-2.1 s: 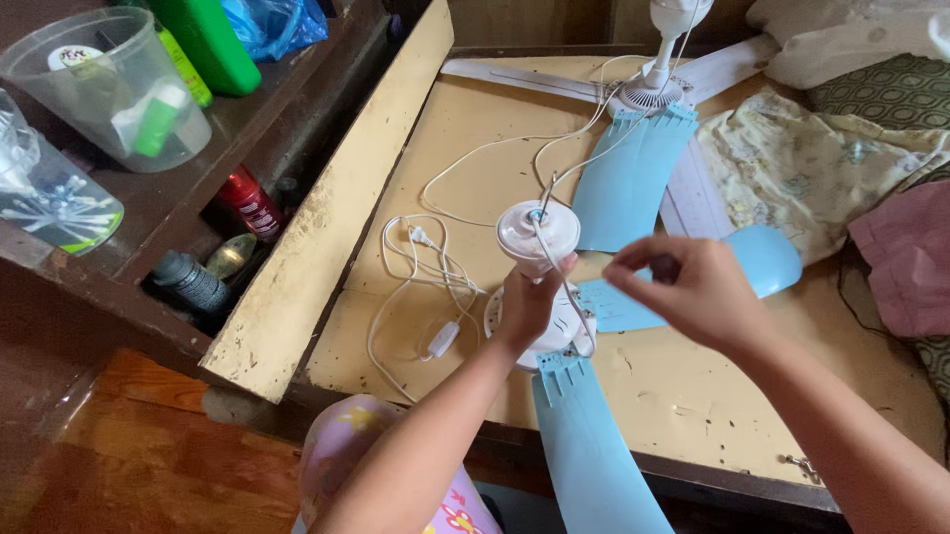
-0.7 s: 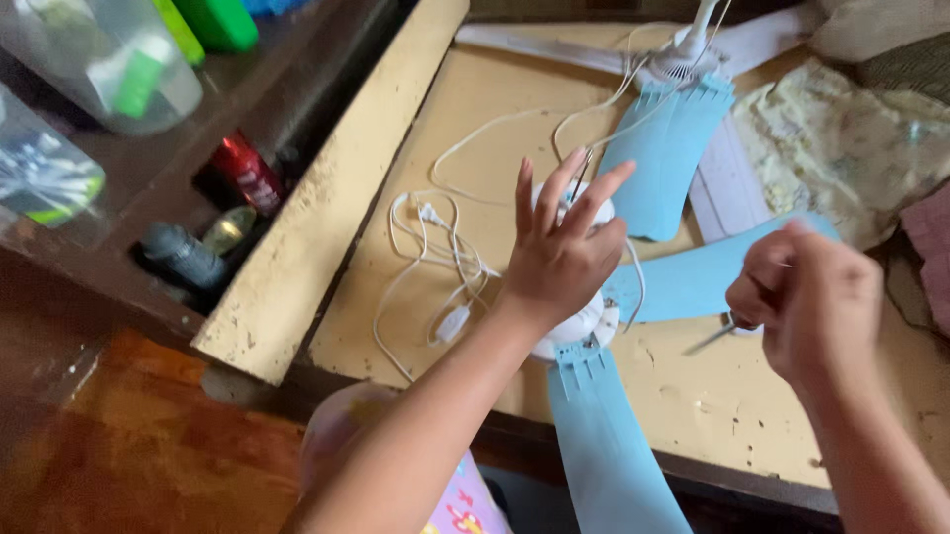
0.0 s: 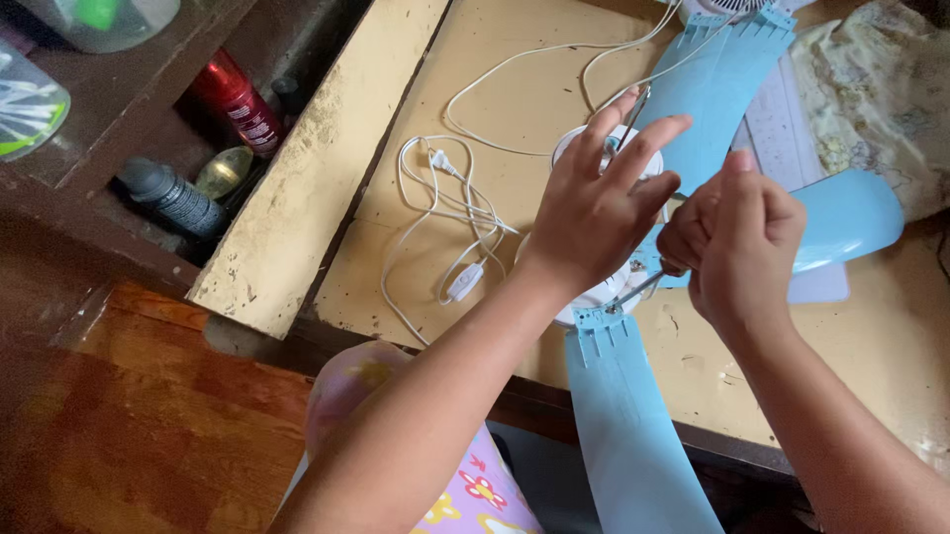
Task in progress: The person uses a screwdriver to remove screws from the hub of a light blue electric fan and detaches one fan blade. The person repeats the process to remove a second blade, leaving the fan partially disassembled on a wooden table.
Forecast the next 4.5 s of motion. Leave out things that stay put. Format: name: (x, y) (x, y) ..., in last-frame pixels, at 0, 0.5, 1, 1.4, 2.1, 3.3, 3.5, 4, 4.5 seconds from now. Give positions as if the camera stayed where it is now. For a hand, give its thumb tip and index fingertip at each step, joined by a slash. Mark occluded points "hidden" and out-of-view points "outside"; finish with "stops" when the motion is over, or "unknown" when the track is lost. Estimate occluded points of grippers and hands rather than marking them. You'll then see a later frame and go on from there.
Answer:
red-handled screwdriver: (663, 271) (663, 269) (664, 268) (665, 267) (652, 271) (661, 265) (662, 268) (670, 266) (668, 243)
white fan motor with stem and cord: (601, 245) (601, 245) (601, 248) (602, 248) (614, 245) (580, 234) stops
left hand: (667, 181)/(666, 183) (658, 181)/(654, 186) (659, 180)/(658, 184) (661, 179)/(654, 187) (640, 183)/(677, 126) (608, 216)/(615, 210) (613, 218)/(618, 220) (598, 296)/(568, 265) (637, 285)/(640, 279)
right hand: (748, 155)/(726, 231) (732, 149)/(715, 225) (737, 144)/(715, 223) (734, 144)/(711, 218) (701, 170)/(677, 217) (696, 173)/(674, 235) (697, 188)/(687, 200) (731, 232)/(670, 215) (691, 183)/(728, 144)

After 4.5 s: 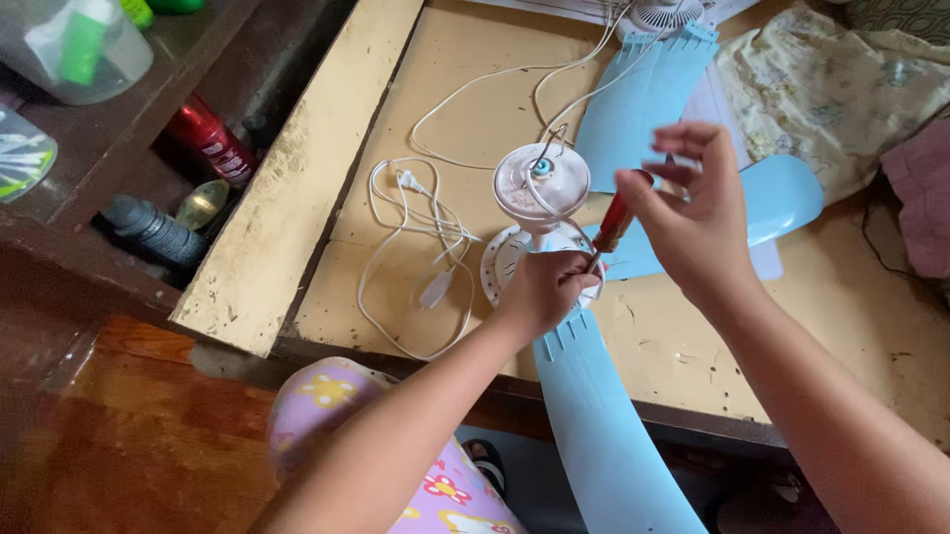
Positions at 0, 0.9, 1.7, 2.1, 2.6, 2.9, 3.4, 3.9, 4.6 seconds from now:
red-handled screwdriver: (609, 234) (608, 240) (618, 246) (600, 234) (601, 241) (616, 248) (598, 253) (611, 249) (609, 244)
left hand: (595, 277)/(598, 272) (594, 292)/(584, 281) (598, 299)/(584, 283) (592, 284)/(578, 274) (594, 295)/(601, 276) (598, 293)/(590, 280) stops
right hand: (622, 179)/(649, 143) (592, 236)/(600, 178) (593, 249)/(602, 218) (607, 227)/(629, 201) (599, 250)/(605, 219) (592, 263)/(604, 212) (608, 265)/(594, 219) (614, 246)/(608, 194) (600, 247)/(601, 186)

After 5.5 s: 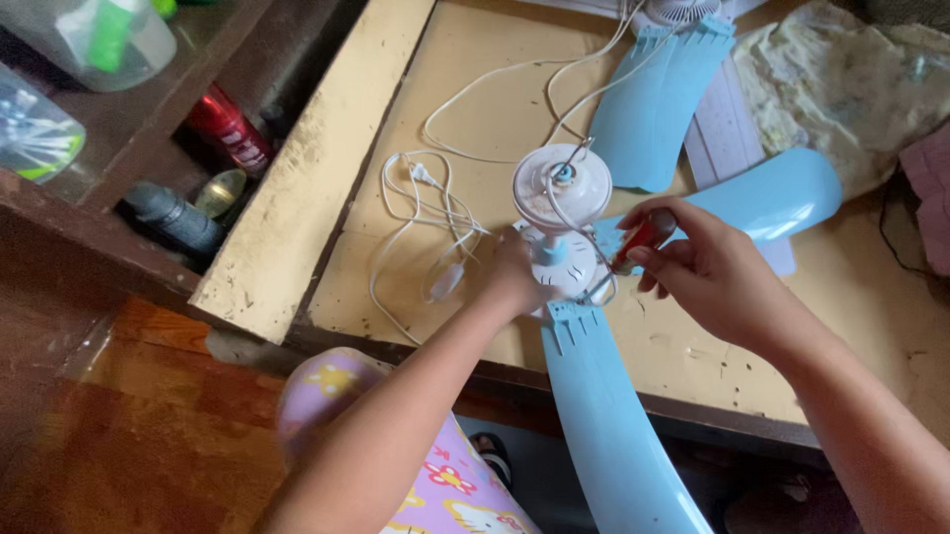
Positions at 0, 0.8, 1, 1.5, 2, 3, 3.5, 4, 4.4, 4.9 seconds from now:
red-handled screwdriver: (629, 252) (615, 217) (603, 219) (623, 219) (608, 224) (613, 222) (617, 214) (612, 216) (654, 221) (718, 202)
white fan motor with stem and cord: (558, 234) (561, 207) (561, 213) (560, 200) (558, 212) (559, 201) (557, 200) (558, 200) (554, 194) (552, 207)
light blue fan blade: (612, 427) (590, 384) (591, 385) (593, 396) (592, 404) (590, 401) (589, 400) (590, 401) (586, 394) (568, 386)
left hand: (556, 283)/(533, 245) (577, 208)/(570, 207) (578, 231)/(559, 209) (599, 264)/(609, 243) (596, 266)/(604, 256) (599, 261)/(601, 253) (600, 259)/(602, 255) (604, 267)/(597, 253) (626, 273)/(618, 236) (507, 228)/(500, 227)
right hand: (638, 257)/(626, 231) (620, 218)/(619, 188) (611, 223)/(604, 190) (629, 226)/(624, 198) (623, 220)/(603, 178) (613, 219)/(610, 182) (607, 217)/(618, 176) (601, 243)/(600, 187) (694, 183)/(705, 141) (772, 161)/(785, 143)

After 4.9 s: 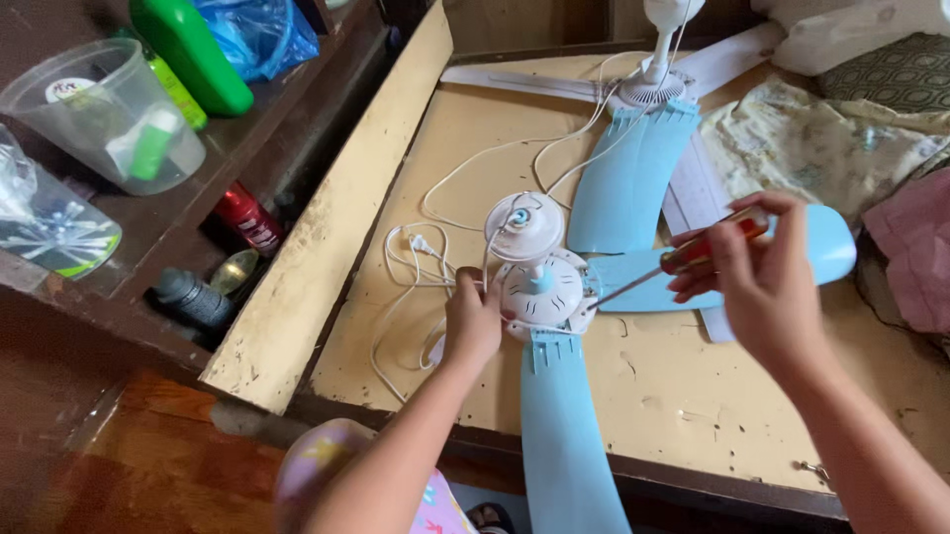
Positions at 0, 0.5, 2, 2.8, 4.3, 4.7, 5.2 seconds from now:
red-handled screwdriver: (680, 260) (619, 275) (594, 279) (585, 291) (679, 267) (728, 312) (829, 414)
light blue fan blade: (566, 438) (561, 451) (565, 447) (562, 448) (569, 454) (573, 459) (769, 490)
left hand: (500, 285)/(494, 284) (573, 365)/(567, 368) (593, 312)/(602, 301) (581, 331)/(592, 317) (544, 345)/(530, 328) (484, 341)/(482, 334) (648, 356)/(646, 348)
right hand: (720, 224)/(730, 208) (622, 265)/(643, 244) (587, 274)/(595, 248) (598, 293)/(579, 257) (726, 217)/(728, 199) (733, 249)/(719, 242) (705, 359)/(707, 367)

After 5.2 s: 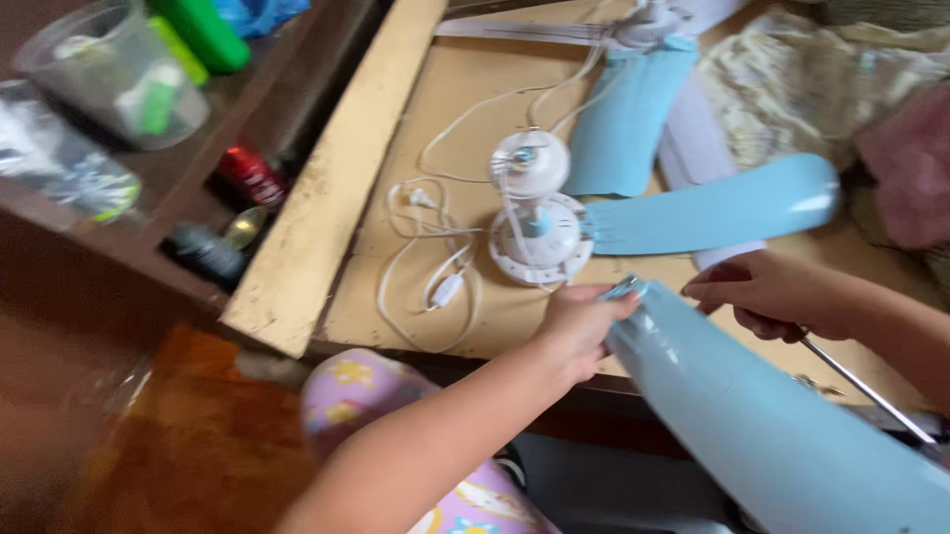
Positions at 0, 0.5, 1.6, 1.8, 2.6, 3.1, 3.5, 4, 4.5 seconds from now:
red-handled screwdriver: (809, 341) (817, 350) (793, 361) (847, 364) (921, 315) (871, 280) (859, 278) (852, 272) (813, 266)
light blue fan blade: (750, 415) (815, 418) (825, 432) (826, 427) (868, 364) (631, 184) (607, 167) (576, 131) (576, 131)
left hand: (637, 296)/(636, 291) (682, 284)/(682, 276) (699, 287)/(695, 281) (678, 276)/(678, 276) (745, 336)/(752, 345) (630, 194)/(627, 192) (609, 157)/(577, 159) (712, 159)/(708, 153) (704, 192)/(691, 168)
right hand: (691, 295)/(695, 305) (750, 297)/(726, 310) (708, 321)/(741, 329) (767, 306)/(780, 320) (876, 250)/(900, 268) (824, 240)/(826, 263) (808, 262)/(810, 286) (803, 259)/(810, 277) (771, 254)/(779, 239)

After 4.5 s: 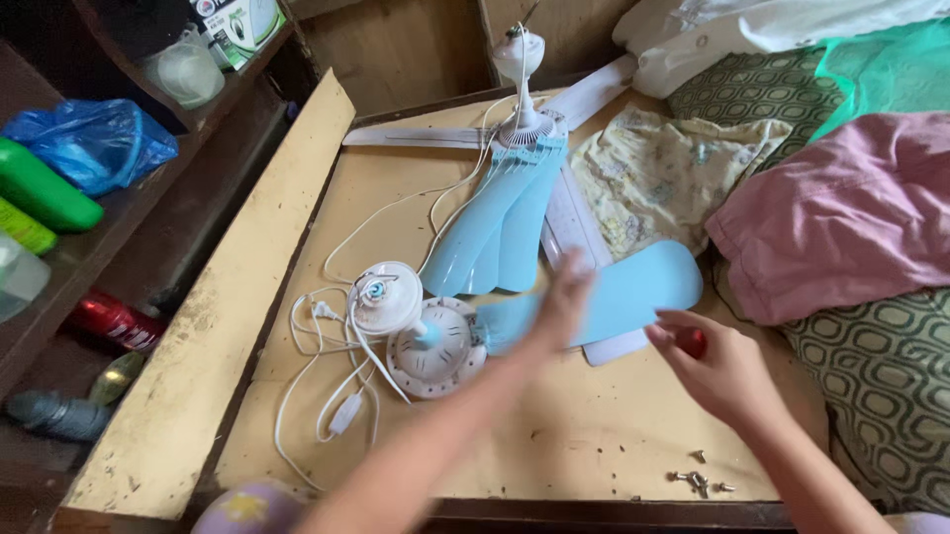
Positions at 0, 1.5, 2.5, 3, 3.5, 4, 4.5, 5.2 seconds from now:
red-handled screwdriver: (693, 344) (636, 288) (546, 328) (525, 315) (526, 324) (514, 324) (509, 327) (494, 323)
white fan motor with stem and cord: (416, 328) (378, 319) (439, 312) (441, 326) (437, 324) (448, 317) stops
left hand: (593, 272)/(584, 246) (425, 288)/(397, 261) (443, 267)/(450, 232) (466, 311)/(459, 261) (459, 377)/(432, 333) (458, 376)/(457, 352) (467, 381)/(456, 352) (481, 360)/(471, 375)
right hand: (653, 336)/(662, 317) (539, 330)/(549, 288) (522, 346)/(553, 348) (512, 298)/(524, 291) (534, 283)/(543, 296) (511, 290)/(524, 304) (508, 291)/(520, 306) (480, 310)/(503, 296)

